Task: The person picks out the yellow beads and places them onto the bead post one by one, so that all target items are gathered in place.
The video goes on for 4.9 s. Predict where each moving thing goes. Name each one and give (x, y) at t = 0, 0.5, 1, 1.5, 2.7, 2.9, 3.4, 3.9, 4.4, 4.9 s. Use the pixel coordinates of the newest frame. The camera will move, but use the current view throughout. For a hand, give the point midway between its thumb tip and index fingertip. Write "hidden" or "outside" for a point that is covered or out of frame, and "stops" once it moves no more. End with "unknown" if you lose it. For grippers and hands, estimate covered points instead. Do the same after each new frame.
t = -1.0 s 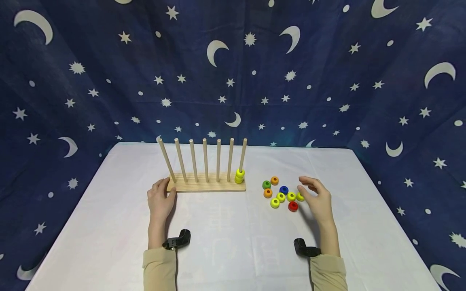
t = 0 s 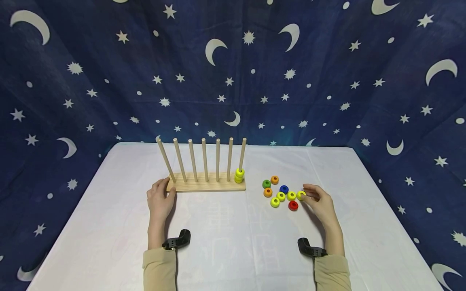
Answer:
yellow bead: (301, 195) (301, 195) (302, 195) (302, 193) (300, 180) (296, 175) (281, 165) (268, 156) (257, 145) (251, 137)
right hand: (305, 191) (304, 193) (304, 195) (304, 193) (302, 180) (298, 175) (281, 165) (269, 155) (258, 145) (252, 136)

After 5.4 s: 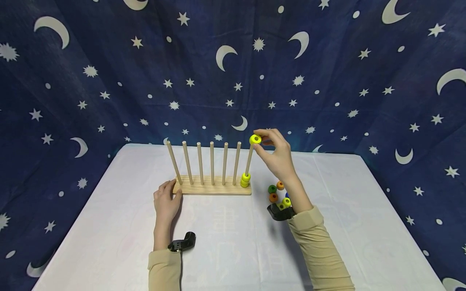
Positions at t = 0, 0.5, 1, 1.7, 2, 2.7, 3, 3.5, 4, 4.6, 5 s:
yellow bead: (256, 140) (253, 141) (253, 144) (247, 172) stops
right hand: (255, 139) (254, 141) (253, 143) (253, 144) (256, 145) (266, 162) (273, 171) (283, 185) (294, 195) (301, 200) (301, 201)

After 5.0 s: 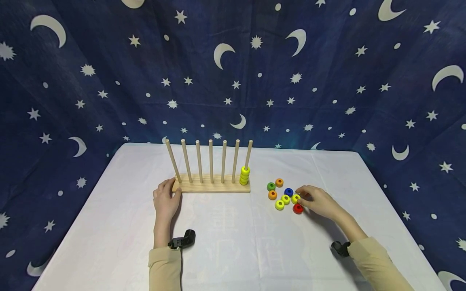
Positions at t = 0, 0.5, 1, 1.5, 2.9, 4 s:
yellow bead: (296, 199) (296, 198) (296, 198) (298, 196) (297, 179) (283, 159)
right hand: (299, 198) (298, 199) (298, 199) (299, 198) (299, 180) (284, 160)

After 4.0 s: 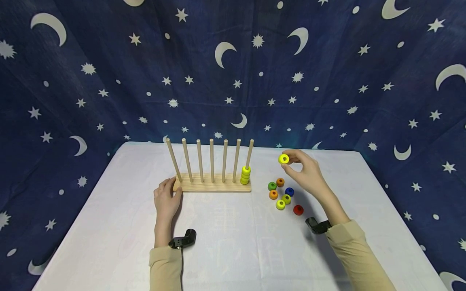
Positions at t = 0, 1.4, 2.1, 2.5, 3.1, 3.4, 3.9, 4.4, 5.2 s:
yellow bead: (284, 159) (262, 137) (254, 138) (252, 140) (252, 142) (251, 145) (247, 166) stops
right hand: (286, 160) (263, 137) (255, 138) (253, 141) (254, 143) (255, 145) (259, 149) (267, 162) (282, 181)

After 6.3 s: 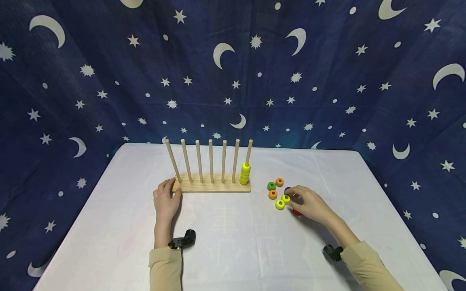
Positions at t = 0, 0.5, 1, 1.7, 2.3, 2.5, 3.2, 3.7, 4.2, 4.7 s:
yellow bead: (286, 199) (286, 199) (286, 199) (288, 198) (289, 196) (288, 194) (284, 185) (280, 176) (276, 167) (271, 159)
right hand: (288, 200) (287, 201) (287, 201) (289, 201) (289, 198) (288, 197) (285, 187) (281, 178) (277, 167) (271, 159)

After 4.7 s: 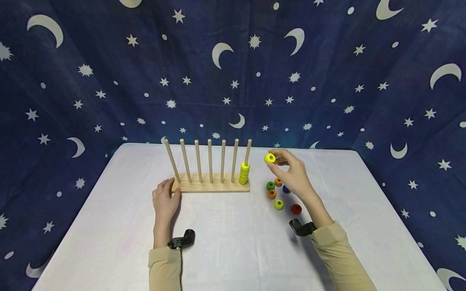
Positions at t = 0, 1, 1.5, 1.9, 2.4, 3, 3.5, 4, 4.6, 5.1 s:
yellow bead: (270, 158) (258, 140) (254, 136) (251, 138) (249, 141) (249, 141) (247, 161) stops
right hand: (270, 158) (258, 139) (254, 136) (251, 137) (251, 140) (250, 141) (251, 141) (258, 146) (268, 160) (279, 174)

